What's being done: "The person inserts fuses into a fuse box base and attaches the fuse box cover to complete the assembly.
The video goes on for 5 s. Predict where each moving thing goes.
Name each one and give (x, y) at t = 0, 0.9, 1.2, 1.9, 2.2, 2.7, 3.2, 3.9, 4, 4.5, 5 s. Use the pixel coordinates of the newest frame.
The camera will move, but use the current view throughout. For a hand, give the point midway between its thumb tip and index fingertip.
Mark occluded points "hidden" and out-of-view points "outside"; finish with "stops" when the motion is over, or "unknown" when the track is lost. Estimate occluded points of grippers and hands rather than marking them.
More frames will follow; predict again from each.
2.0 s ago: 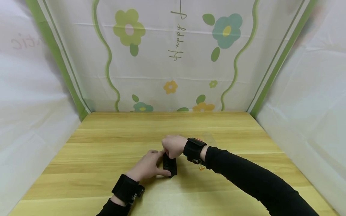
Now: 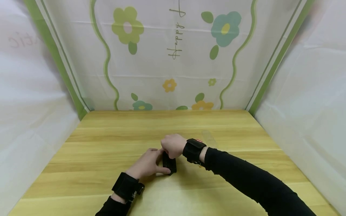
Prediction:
right hand: (170, 153) (180, 150) (185, 150) (200, 150) (200, 150) (197, 151) (198, 151) (199, 154) stops

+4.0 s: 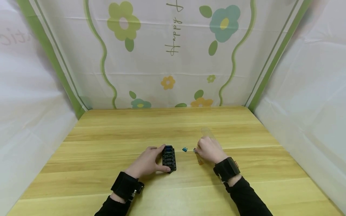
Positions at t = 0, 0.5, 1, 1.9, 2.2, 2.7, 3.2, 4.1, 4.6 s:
blue blade fuse: (195, 151) (195, 151) (196, 150) (196, 149) (197, 149) (195, 148) (194, 145) (191, 143) (184, 145)
right hand: (199, 152) (198, 153) (198, 153) (198, 152) (198, 152) (196, 151) (194, 148) (191, 145) (185, 148)

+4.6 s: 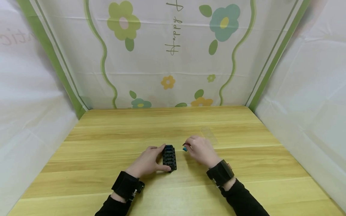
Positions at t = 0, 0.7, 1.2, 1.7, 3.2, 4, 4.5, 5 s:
blue blade fuse: (184, 144) (171, 152) (170, 153) (169, 152) hidden hidden hidden hidden
right hand: (185, 147) (172, 154) (171, 156) (170, 156) (165, 158) stops

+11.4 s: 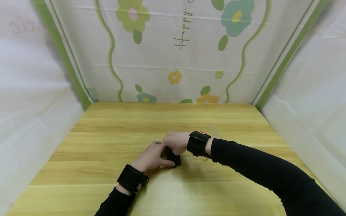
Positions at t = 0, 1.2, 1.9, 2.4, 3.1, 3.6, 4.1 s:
right hand: (174, 151) (170, 157) (175, 149) (172, 151) (173, 150) (176, 150) (181, 143)

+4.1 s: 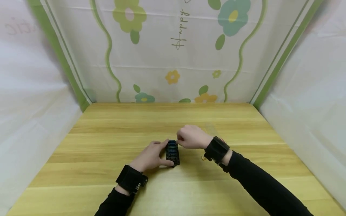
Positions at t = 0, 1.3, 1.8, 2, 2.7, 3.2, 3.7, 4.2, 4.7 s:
right hand: (180, 143) (189, 144) (189, 145) stops

